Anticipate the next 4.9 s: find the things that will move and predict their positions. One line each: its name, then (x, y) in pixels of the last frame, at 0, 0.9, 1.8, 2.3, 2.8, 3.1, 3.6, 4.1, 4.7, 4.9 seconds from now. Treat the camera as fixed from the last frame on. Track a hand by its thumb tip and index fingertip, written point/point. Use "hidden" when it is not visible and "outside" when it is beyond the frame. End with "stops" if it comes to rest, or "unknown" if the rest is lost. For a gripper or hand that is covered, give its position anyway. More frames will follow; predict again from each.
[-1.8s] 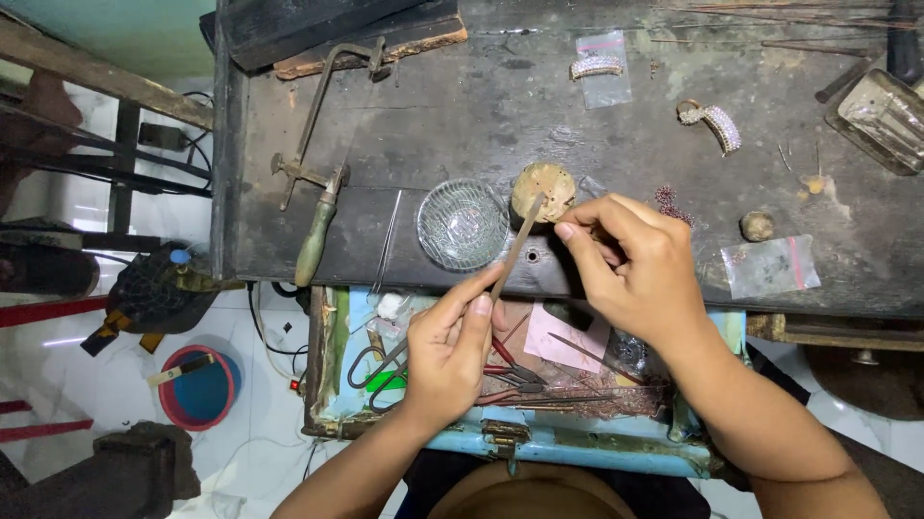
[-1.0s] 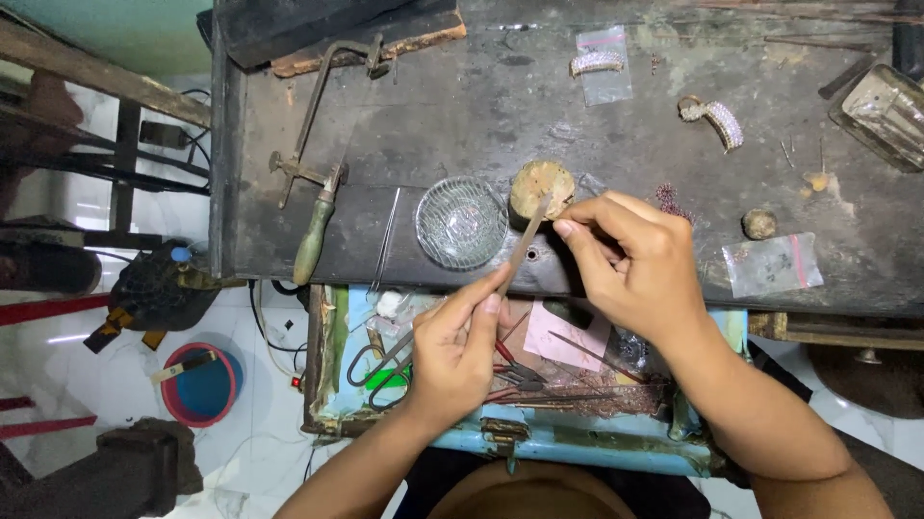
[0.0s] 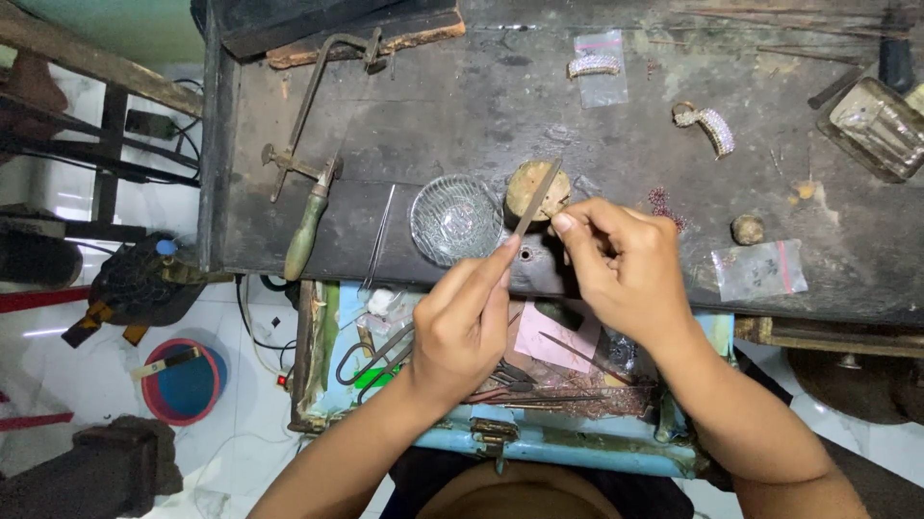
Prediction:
flat metal hand file: (530, 212) (550, 191) (485, 193) (361, 114) (435, 182) (476, 214) (510, 228) (514, 225) (519, 225) (525, 220)
tiny brass piece: (552, 215) (556, 209) (503, 265) (534, 247) (535, 242) (534, 247) (531, 254) (538, 222) stops
left hand: (501, 274)/(521, 246) (515, 255)/(538, 224) (496, 258)/(500, 254) (393, 203)/(397, 199) (428, 227)/(437, 193) (460, 270)/(478, 246) (475, 283)/(499, 256) (480, 270)/(501, 241) (486, 271)/(508, 246) (489, 268)/(509, 240)
right hand: (563, 211)/(560, 235) (564, 212)/(559, 245) (516, 261)/(510, 278) (545, 246)/(536, 264) (548, 242)/(534, 261) (544, 247)/(532, 265) (543, 254)/(530, 272) (550, 224)/(541, 237) stops

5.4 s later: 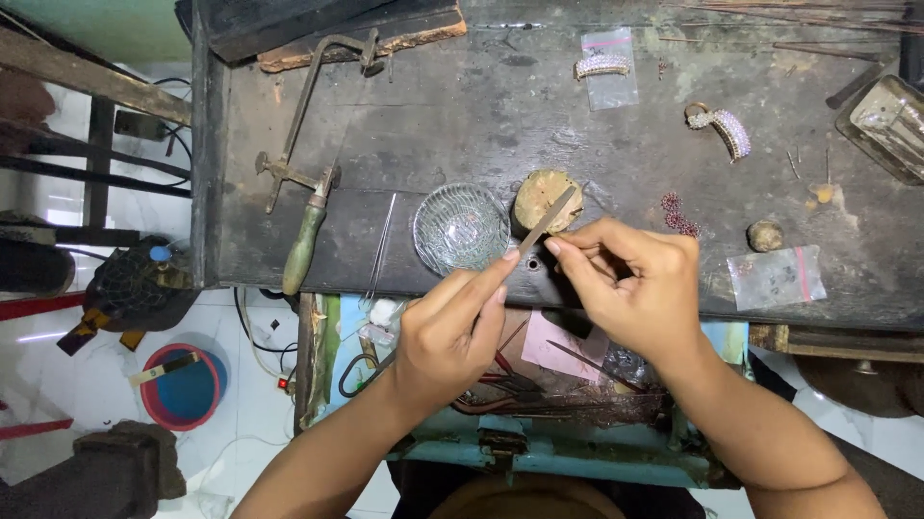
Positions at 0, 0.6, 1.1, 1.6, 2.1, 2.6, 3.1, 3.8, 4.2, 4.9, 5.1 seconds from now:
flat metal hand file: (533, 236) (549, 218) (536, 242) (545, 230) (535, 239) (541, 233) (541, 233) (481, 230) (462, 232) (486, 236) (495, 242)
tiny brass piece: (547, 236) (546, 237) (547, 239) (546, 240) (544, 239) (544, 239) (546, 239) (595, 231) (647, 261) (623, 268) (621, 269)
left hand: (495, 288)/(518, 261) (510, 270)/(534, 242) (499, 292)/(523, 268) (506, 281)/(530, 254) (498, 288)/(519, 263) (505, 281)/(526, 256) (509, 277)/(532, 253) (469, 277)/(479, 251) (456, 294)/(455, 264) (478, 293)/(496, 274) (487, 296)/(507, 280)
right hand: (556, 242)/(560, 249) (555, 242)/(562, 249) (555, 244)/(563, 252) (555, 244)/(563, 254) (554, 246)/(565, 255) (553, 245)/(567, 258) (552, 246)/(567, 255) (602, 233)/(609, 238) (662, 272)/(651, 254) (634, 275)/(620, 266) (632, 279)/(619, 267)

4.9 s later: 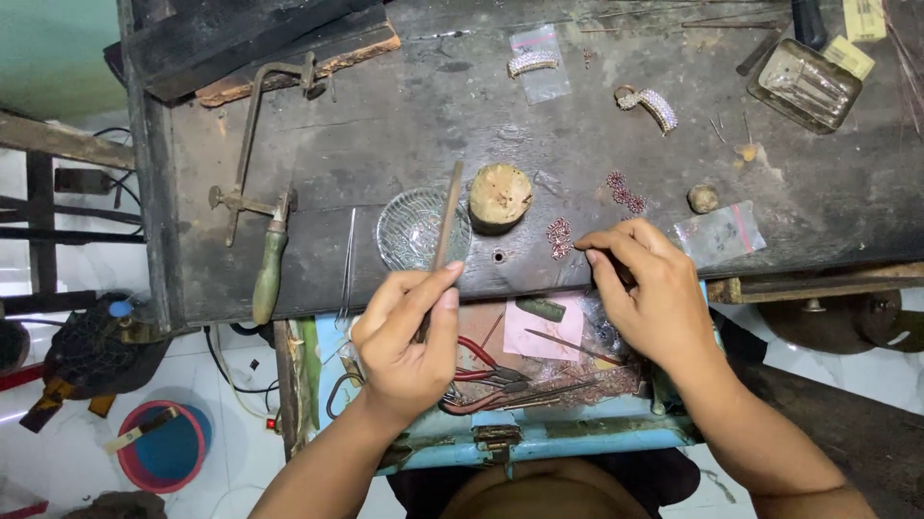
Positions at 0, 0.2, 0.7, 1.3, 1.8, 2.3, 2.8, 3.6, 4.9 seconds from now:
flat metal hand file: (446, 234) (455, 237) (471, 238) (477, 234) (485, 236) (409, 219) (427, 213) (431, 216) (493, 252)
tiny brass piece: hidden hidden hidden (575, 252) (562, 255) (451, 278) (461, 277) (492, 256) (512, 221)
left hand: (447, 289)/(461, 268) (456, 290)/(472, 272) (476, 295)/(490, 279) (480, 294)/(492, 280) (492, 296)/(502, 287) (437, 277)/(440, 278) (441, 271)/(454, 269) (432, 282)/(437, 241) (472, 316)/(478, 276)
right hand: (593, 252)/(579, 246) (592, 256)/(578, 247) (591, 255)/(579, 245) (585, 257)/(574, 250) (584, 257)/(573, 251) (466, 271)/(448, 272) (472, 279)/(467, 272) (508, 253)/(497, 251) (525, 224)/(518, 217)

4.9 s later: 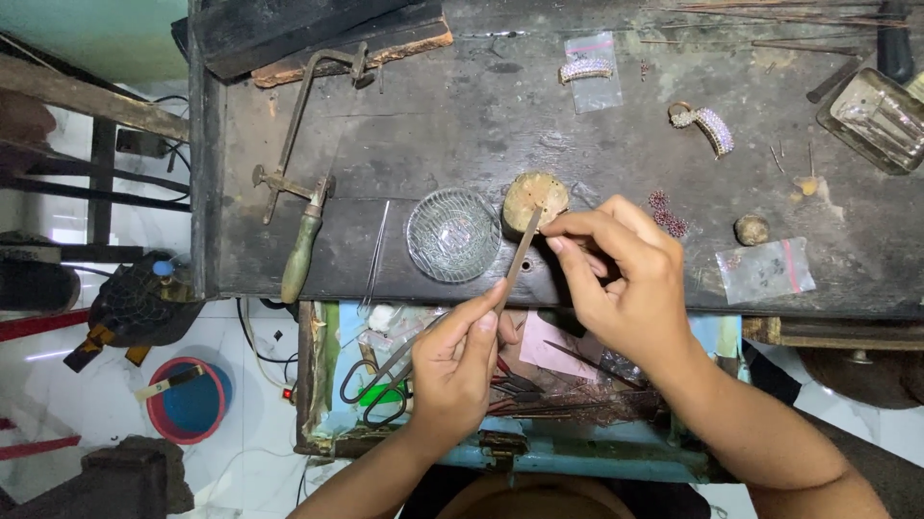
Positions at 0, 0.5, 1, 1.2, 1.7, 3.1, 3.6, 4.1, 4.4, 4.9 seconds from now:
flat metal hand file: (518, 259) (521, 239) (527, 238) (528, 236) (524, 246) (507, 263) (518, 257) (509, 227) (516, 231) (501, 236)
tiny brass piece: (541, 232) (546, 232) (547, 232) (548, 232) (547, 233) (549, 234) (548, 232) (536, 295) (539, 306) (535, 247)
left hand: (489, 321)/(501, 282) (492, 306)/(503, 264) (500, 297)/(513, 260) (497, 288)/(516, 254) (493, 303)/(511, 273) (476, 325)/(488, 287) (487, 315)/(502, 278) (522, 297)/(531, 285) (524, 308)/(533, 296) (476, 296)/(474, 250)
right hand: (555, 236)/(548, 228) (555, 233)/(553, 231) (555, 235)/(561, 237) (559, 230)/(561, 226) (556, 230)/(562, 235) (559, 238)/(563, 245) (556, 235)/(565, 241) (543, 285)/(539, 297) (547, 310)/(555, 308) (546, 253)/(548, 258)

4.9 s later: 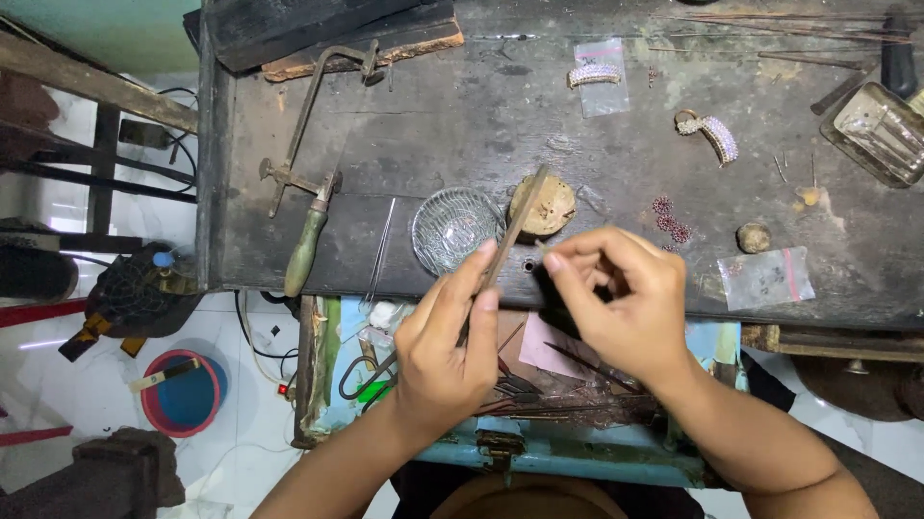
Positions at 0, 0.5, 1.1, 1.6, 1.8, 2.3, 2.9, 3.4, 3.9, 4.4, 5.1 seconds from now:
flat metal hand file: (511, 236) (514, 272) (530, 243) (531, 207) (518, 217) (432, 199) (425, 213) (438, 217) (439, 215) (456, 228) (512, 249)
tiny brass piece: (543, 248) (550, 241) (549, 239) (552, 234) (531, 264) (621, 223) (615, 254) (608, 262) (608, 272) hidden hidden
left hand: (484, 295)/(484, 249) (481, 322)/(495, 296) (502, 289)/(523, 264) (511, 258)/(529, 229) (517, 270)/(528, 252) (432, 241)/(448, 224) (423, 264)/(433, 240) (434, 266)/(446, 241) (434, 265)/(446, 239) (450, 272)/(465, 248) (514, 313)/(517, 307)
right hand: (553, 255)/(555, 259) (555, 245)/(559, 252) (560, 240)/(558, 241) (562, 234)/(555, 248) (539, 265)/(535, 275) (636, 226)/(623, 217) (630, 259)/(622, 251) (620, 272)/(612, 261) (620, 280)/(613, 271) (615, 281)/(607, 270) (553, 306)/(540, 298)

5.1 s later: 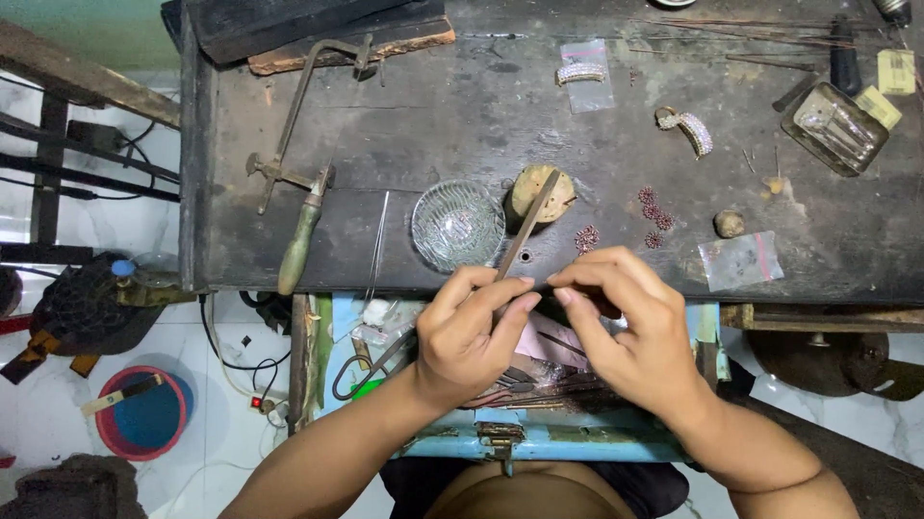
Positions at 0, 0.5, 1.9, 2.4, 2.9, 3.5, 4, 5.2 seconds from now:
flat metal hand file: (523, 234) (490, 226) (489, 219) (498, 234) (500, 239) (491, 237) (516, 247) (529, 251)
tiny brass piece: (544, 287) (522, 290) (509, 283) (518, 296) (519, 297) (518, 290) (561, 219) (556, 222)
left hand: (527, 296)/(530, 289) (493, 280)/(503, 281) (494, 280)/(505, 280) (508, 297)/(516, 295) (514, 300)/(518, 294) (503, 287)/(512, 279) (478, 293)/(496, 262) (503, 311)/(514, 273)
right hand: (563, 287)/(550, 280) (545, 297)/(535, 290) (520, 278)/(519, 279) (518, 290)/(520, 295) (518, 293)/(518, 295) (528, 284)/(529, 286) (571, 226)/(567, 220) (572, 225)/(561, 217)

